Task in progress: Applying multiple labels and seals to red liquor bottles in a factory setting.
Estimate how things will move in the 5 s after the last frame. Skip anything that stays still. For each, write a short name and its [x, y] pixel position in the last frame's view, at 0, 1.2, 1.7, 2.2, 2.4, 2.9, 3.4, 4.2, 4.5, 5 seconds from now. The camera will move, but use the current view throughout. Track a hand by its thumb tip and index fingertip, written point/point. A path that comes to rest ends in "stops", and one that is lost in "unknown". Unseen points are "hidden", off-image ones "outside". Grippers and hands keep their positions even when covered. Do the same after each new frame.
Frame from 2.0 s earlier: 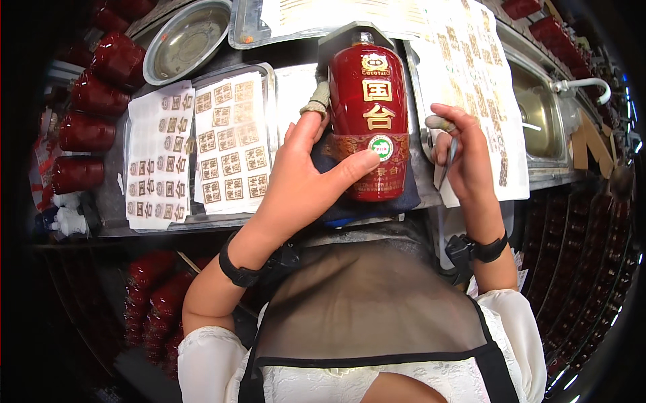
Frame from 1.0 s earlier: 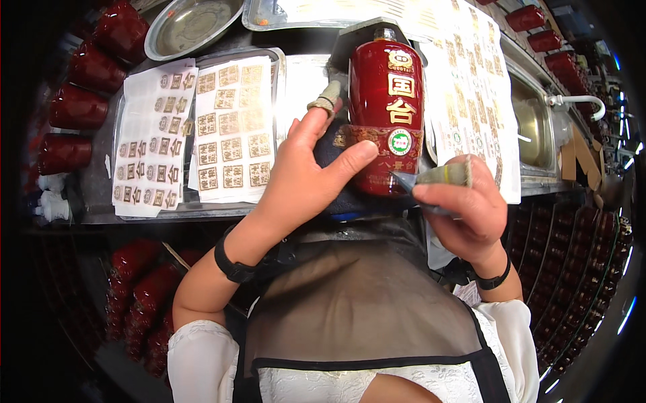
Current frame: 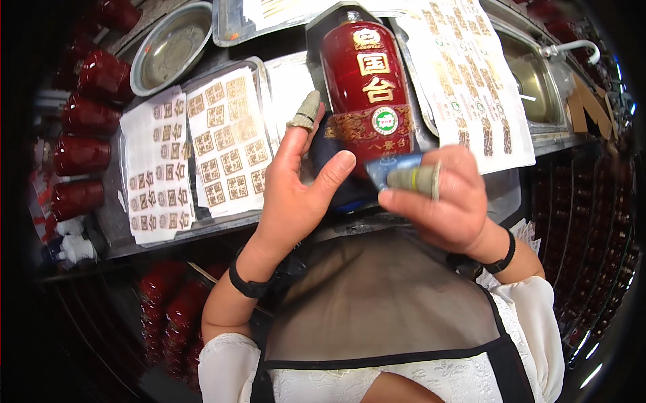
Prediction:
blue plastic scraper card: [396, 171] [446, 152] [452, 203] [425, 171] [426, 173] [445, 144] [409, 152] [372, 152] [403, 99] [406, 80]
left hand: [352, 153]/[319, 102] [376, 189]/[331, 95] [377, 175]/[350, 91] [372, 122]/[347, 102] [369, 123]/[345, 101] [362, 123]/[338, 91] [367, 136]/[343, 101] [353, 126]/[344, 108] [355, 128]/[346, 120] [359, 133]/[344, 99]
right hand: [397, 207]/[391, 193] [446, 132]/[444, 109] [434, 186]/[432, 193] [398, 123]/[413, 124] [399, 127]/[417, 122] [443, 103]/[439, 104] [400, 163]/[404, 139] [376, 181]/[359, 172] [399, 108]/[395, 82] [395, 88]/[395, 62]

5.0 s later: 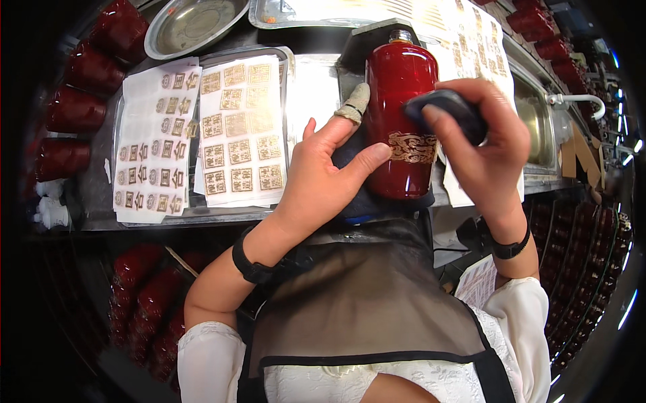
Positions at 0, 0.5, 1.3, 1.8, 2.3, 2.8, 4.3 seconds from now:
blue plastic scraper card: [449, 114] [415, 192] [430, 188] [433, 200] [427, 198] [453, 181] [426, 200]
left hand: [387, 150]/[375, 112] [396, 150]/[376, 136] [399, 138]/[374, 140] [397, 199]/[392, 153] [385, 188]/[375, 138] [398, 195]/[391, 133] [379, 189]/[370, 121]
right hand: [436, 118]/[444, 95] [417, 207]/[415, 200] [419, 134]/[444, 132] [424, 144]/[443, 142] [424, 140]/[440, 138] [465, 129]/[452, 140] [425, 199]/[436, 187]

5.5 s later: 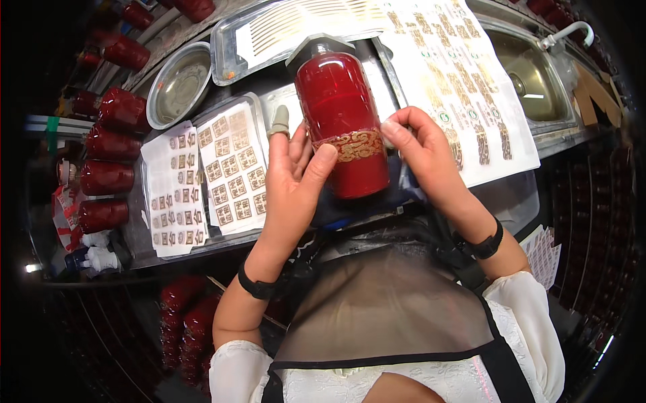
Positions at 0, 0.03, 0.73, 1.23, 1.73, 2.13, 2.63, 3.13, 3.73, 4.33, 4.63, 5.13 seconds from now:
blue plastic scraper card: [409, 181] [406, 180] [409, 182] [414, 182] [429, 146] [410, 146] [411, 155] [410, 154] [411, 136] [400, 137] [408, 148] [407, 140]
left hand: [344, 164]/[295, 114] [343, 159]/[296, 114] [356, 155]/[319, 118] [357, 209]/[316, 139] [364, 194]/[304, 120] [362, 194]/[312, 128] [351, 198]/[305, 129] [357, 190]/[318, 131] [355, 194]/[318, 128] [352, 196]/[321, 123] [347, 195]/[346, 136] [350, 195]/[328, 126]
right hand: [387, 131]/[388, 133] [383, 130]/[386, 132] [377, 138]/[385, 129] [377, 137]/[383, 128] [423, 111]/[419, 109] [396, 135]/[405, 125] [405, 134]/[413, 127] [409, 134]/[419, 124] [404, 127]/[413, 117] [395, 129]/[401, 116] [406, 130]/[411, 116] [403, 123]/[408, 117]

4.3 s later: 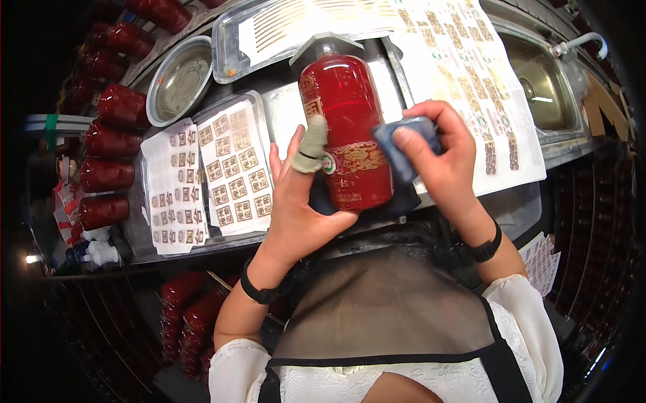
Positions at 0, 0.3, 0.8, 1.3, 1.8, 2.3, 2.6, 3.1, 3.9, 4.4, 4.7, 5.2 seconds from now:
blue plastic scraper card: [407, 147] [415, 159] [414, 150] [407, 159] [425, 165] [435, 201] [402, 232] [396, 233] [387, 235] hidden hidden hidden
left hand: [354, 205]/[325, 129] [350, 203]/[351, 144] [352, 203]/[333, 133] [340, 201]/[338, 136] [337, 201]/[374, 146] [341, 202]/[378, 166] [341, 199]/[353, 145] [354, 198]/[312, 133] [353, 196]/[337, 141] [361, 204]/[340, 147] [349, 198]/[313, 133] [361, 201]/[342, 132]
right hand: [403, 139]/[409, 125] [414, 140]/[420, 126] [411, 132]/[416, 125] [406, 138]/[407, 134] [429, 137]/[420, 138] [421, 153]/[416, 156] [386, 199]/[395, 167] [367, 201]/[357, 176] [373, 204]/[370, 176] [378, 209]/[385, 178] [378, 206]/[382, 174] [377, 215]/[372, 194]

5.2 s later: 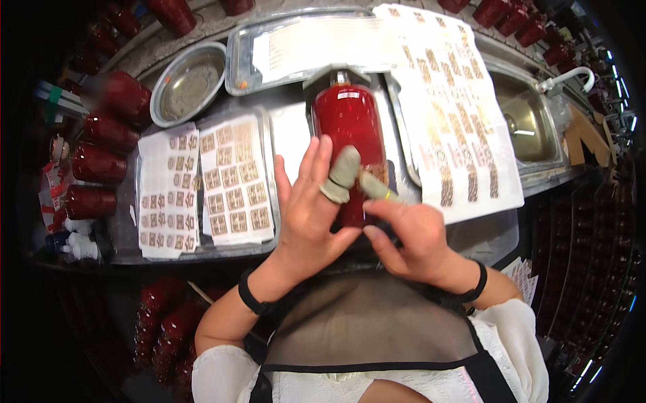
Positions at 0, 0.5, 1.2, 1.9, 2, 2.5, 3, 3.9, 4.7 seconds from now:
blue plastic scraper card: hidden [423, 82] [381, 78] [472, 239] [471, 244] [425, 268] [420, 252] [422, 250] [404, 248]
thin gold decal strip: hidden [338, 53] [314, 40] [401, 209] [400, 214] [387, 246] [370, 217] stops
left hand: [357, 219]/[350, 154] [346, 219]/[310, 143] [281, 85]/[278, 49] [339, 229]/[347, 189] [346, 240]/[354, 198] [357, 249]/[384, 217] [335, 219]/[327, 198] [351, 215]/[326, 166] [359, 218]/[330, 176]
right hand: [373, 232]/[372, 211] [405, 54]/[408, 61] [359, 33]/[366, 35] [470, 190]/[464, 193] [464, 197]/[457, 194] [398, 252]/[396, 241] [400, 216]/[402, 217] [403, 210]/[404, 213] [377, 212]/[396, 212]

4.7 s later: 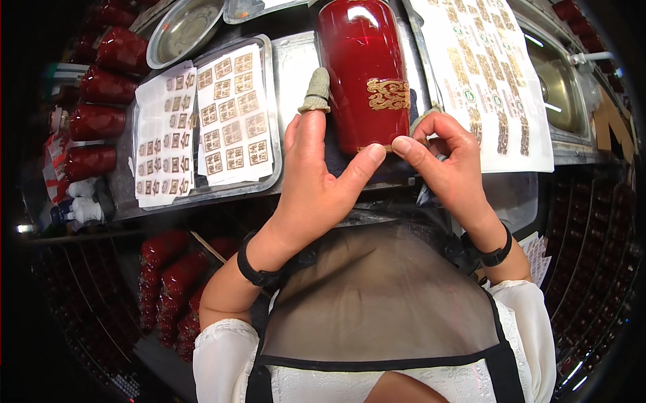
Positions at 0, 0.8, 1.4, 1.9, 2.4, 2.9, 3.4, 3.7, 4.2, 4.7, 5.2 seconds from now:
blue plastic scraper card: [426, 192] [421, 195] [435, 195] [438, 193] [439, 196] [446, 200] [443, 196] [446, 202] [447, 197] [442, 198] [448, 202]
left hand: [373, 151]/[338, 99] [354, 189]/[354, 150] [341, 189]/[350, 150] [353, 180]/[371, 152] [369, 149]/[371, 85] [342, 181]/[349, 148] [385, 149]/[405, 126] [369, 152]/[364, 94] [344, 174]/[361, 147] [367, 147]/[390, 103] [341, 178]/[342, 147]
right hand: [395, 144]/[418, 149] [392, 146]/[417, 149] [407, 142]/[420, 148] [416, 142]/[420, 147] [414, 146]/[417, 147] [419, 146]/[421, 150] [419, 145]/[420, 148] [420, 151]/[423, 152] [420, 143]/[422, 147] [418, 147]/[420, 147] [423, 149]/[426, 152]

